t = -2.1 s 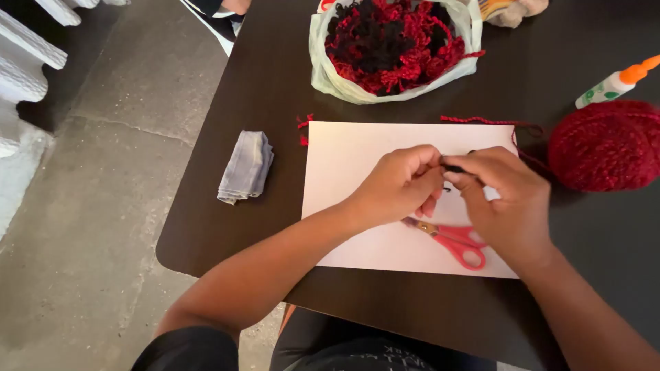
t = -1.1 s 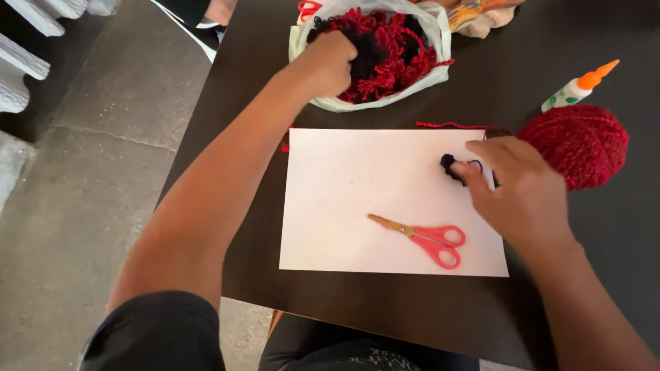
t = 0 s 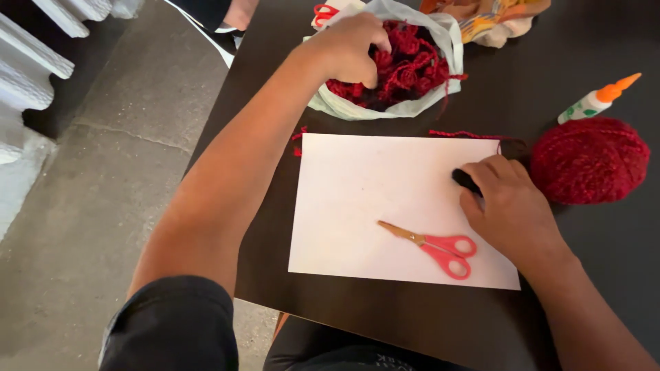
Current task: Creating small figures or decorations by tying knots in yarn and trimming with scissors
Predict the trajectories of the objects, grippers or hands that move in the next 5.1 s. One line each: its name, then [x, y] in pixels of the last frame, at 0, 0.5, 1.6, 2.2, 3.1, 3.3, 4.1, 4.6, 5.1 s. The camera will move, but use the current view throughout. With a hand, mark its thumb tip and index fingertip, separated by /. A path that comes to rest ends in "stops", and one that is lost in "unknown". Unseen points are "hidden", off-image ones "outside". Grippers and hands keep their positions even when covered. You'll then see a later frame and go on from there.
white plastic bag of red and black yarn pieces: [387, 62] [382, 59] [398, 54] [410, 45] [398, 58] stops
small black yarn skein: [466, 180] [473, 52] [534, 7] [551, 11] [502, 173] [469, 172] [478, 179] [354, 222] [472, 173]
left hand: [368, 85]/[387, 55] [339, 33]/[305, 47] [341, 21]/[325, 3] [347, 64]/[352, 71] [392, 140]/[406, 143] [371, 105]/[379, 117] [190, 47]/[210, 54] [311, 62]/[332, 58] [221, 49]/[225, 41]
right hand: [468, 192]/[463, 171] [464, 56]/[478, 39] [478, 21]/[499, 20] [507, 10]/[523, 6] [479, 186]/[514, 166] [461, 184]/[461, 158] [567, 167]/[573, 172] [385, 230]/[353, 207] [486, 172]/[465, 163]

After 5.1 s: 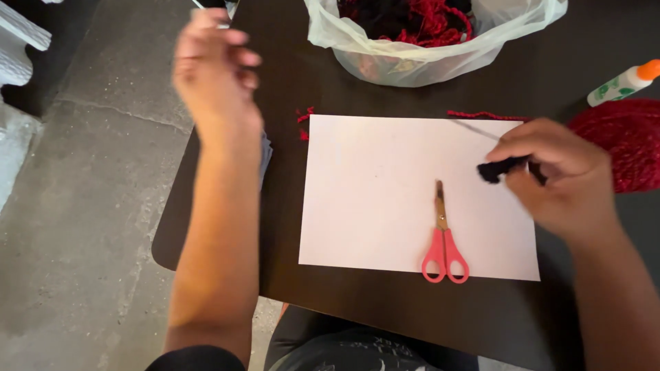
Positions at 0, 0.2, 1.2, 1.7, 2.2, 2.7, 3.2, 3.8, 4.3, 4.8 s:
small black yarn skein: [501, 168] [514, 160] [523, 167] stops
coil of black yarn loops: hidden hidden hidden hidden hidden [464, 187] [435, 147] [452, 176] [449, 185] [435, 138]
left hand: [219, 25]/[223, 16] [178, 21]/[197, 24] [430, 147]/[440, 147] [420, 187]/[448, 139] [448, 202]/[465, 183] [450, 211]/[467, 211] [424, 165]/[453, 145] [437, 196]/[479, 171] [428, 201]/[413, 199] [422, 161]/[457, 124]
right hand: [513, 165]/[492, 155] [517, 169]/[517, 144] [444, 202]/[460, 132] [498, 155]/[499, 152] [493, 157]/[489, 147] [486, 156]/[480, 155] [442, 195]/[444, 202] [462, 179]/[468, 184] [474, 178]/[464, 175] [446, 206]/[439, 205]

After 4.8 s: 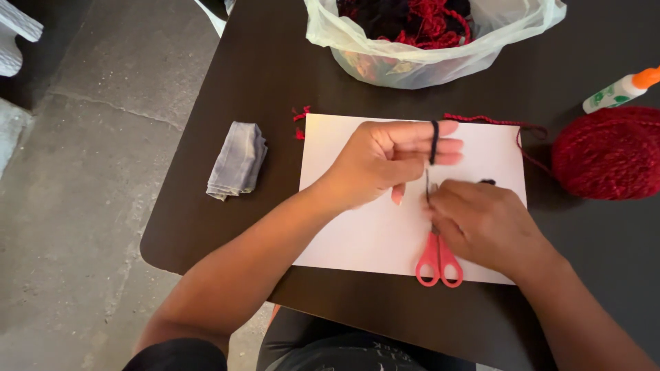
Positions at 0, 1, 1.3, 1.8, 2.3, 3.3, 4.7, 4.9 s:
coil of black yarn loops: [434, 142] [427, 129] [445, 155] [450, 186] [427, 128] [434, 139] [460, 208] [448, 160]
left hand: [421, 164]/[456, 128] [425, 150]/[446, 105] [427, 179]/[462, 140] [430, 206]/[479, 185] [417, 162]/[450, 102] [422, 164]/[456, 120] [435, 224]/[487, 207] [435, 187]/[471, 143]
right hand: [443, 210]/[437, 210] [441, 198]/[439, 184] [442, 194]/[445, 196] [464, 174]/[455, 164] [439, 189]/[438, 190] [441, 199]/[444, 190] [494, 161]/[483, 159] [465, 186]/[461, 177]

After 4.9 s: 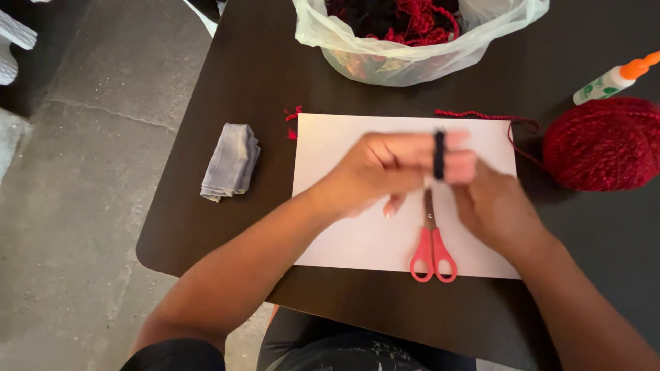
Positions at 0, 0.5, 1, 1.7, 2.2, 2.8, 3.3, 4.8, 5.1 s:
pink-handled scissors: [431, 233] [431, 233] [431, 233] [437, 228] [439, 211] [433, 198] [433, 187] [437, 213] [436, 215]
coil of black yarn loops: [439, 155] [447, 185] [414, 159] [372, 127] [378, 128] [388, 134] [408, 145] [433, 126] [411, 127]
left hand: [426, 182]/[461, 137] [424, 203]/[468, 180] [420, 140]/[425, 165] [379, 103]/[380, 130] [380, 108]/[374, 133] [392, 120]/[385, 148] [407, 136]/[401, 161] [453, 106]/[437, 132] [420, 97]/[411, 125]
right hand: [459, 181]/[454, 172] [477, 164]/[471, 167] [467, 159]/[451, 144] [442, 265]/[472, 261] [482, 235]/[476, 241] [451, 239]/[420, 254] [451, 235]/[418, 242] [468, 229]/[477, 226] [468, 183]/[467, 182]

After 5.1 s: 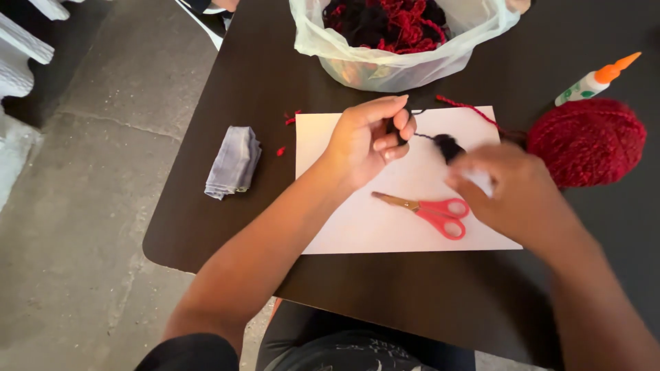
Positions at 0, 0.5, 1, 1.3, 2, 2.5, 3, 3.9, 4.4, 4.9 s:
small black yarn skein: [449, 148] [398, 181] [453, 170] stops
coil of black yarn loops: [397, 127] [413, 118] [392, 106] [388, 100] [421, 129] [433, 152] [429, 150] [420, 157] [416, 164] [417, 153]
left hand: [405, 99]/[397, 125] [406, 104]/[407, 136] [385, 96]/[392, 117] [377, 79]/[385, 104] [418, 117]/[427, 135] [441, 135]/[448, 153] [434, 126]/[446, 145] [431, 134]/[436, 156] [434, 140]/[435, 164] [428, 131]/[431, 154]
right hand: [453, 180]/[452, 179] [404, 191]/[412, 167] [463, 174]/[451, 122] [464, 150]/[464, 144] [512, 133]/[500, 142] [481, 145]/[466, 139] [468, 145]/[464, 165] [464, 156]/[449, 129] [484, 139]/[482, 163] [494, 139]/[487, 149]

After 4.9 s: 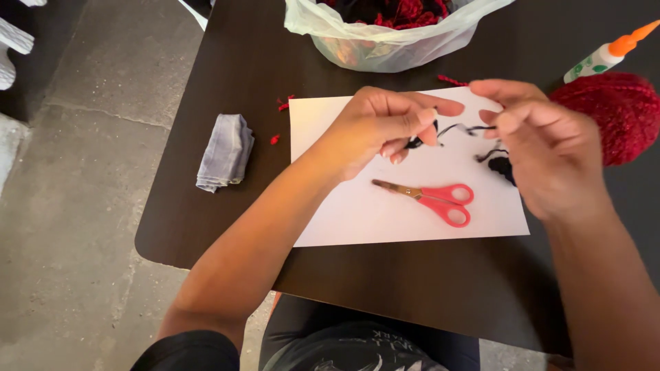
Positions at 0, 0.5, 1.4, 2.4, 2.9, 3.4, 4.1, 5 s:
coil of black yarn loops: [420, 138] [431, 154] [432, 155] [433, 129] [449, 166] [444, 164] stops
left hand: [431, 114]/[435, 139] [454, 133]/[455, 155] [454, 135]/[456, 156] [436, 106]/[451, 120] [463, 138]/[469, 157] [462, 137]/[464, 157] [465, 138]/[465, 163] [458, 135]/[459, 159]
right hand: [502, 121]/[495, 132] [479, 128]/[458, 136] [488, 122]/[438, 123] [466, 124]/[464, 131] [453, 151]/[452, 168] [453, 152]/[461, 173] [460, 156]/[470, 174] [457, 148]/[460, 169]

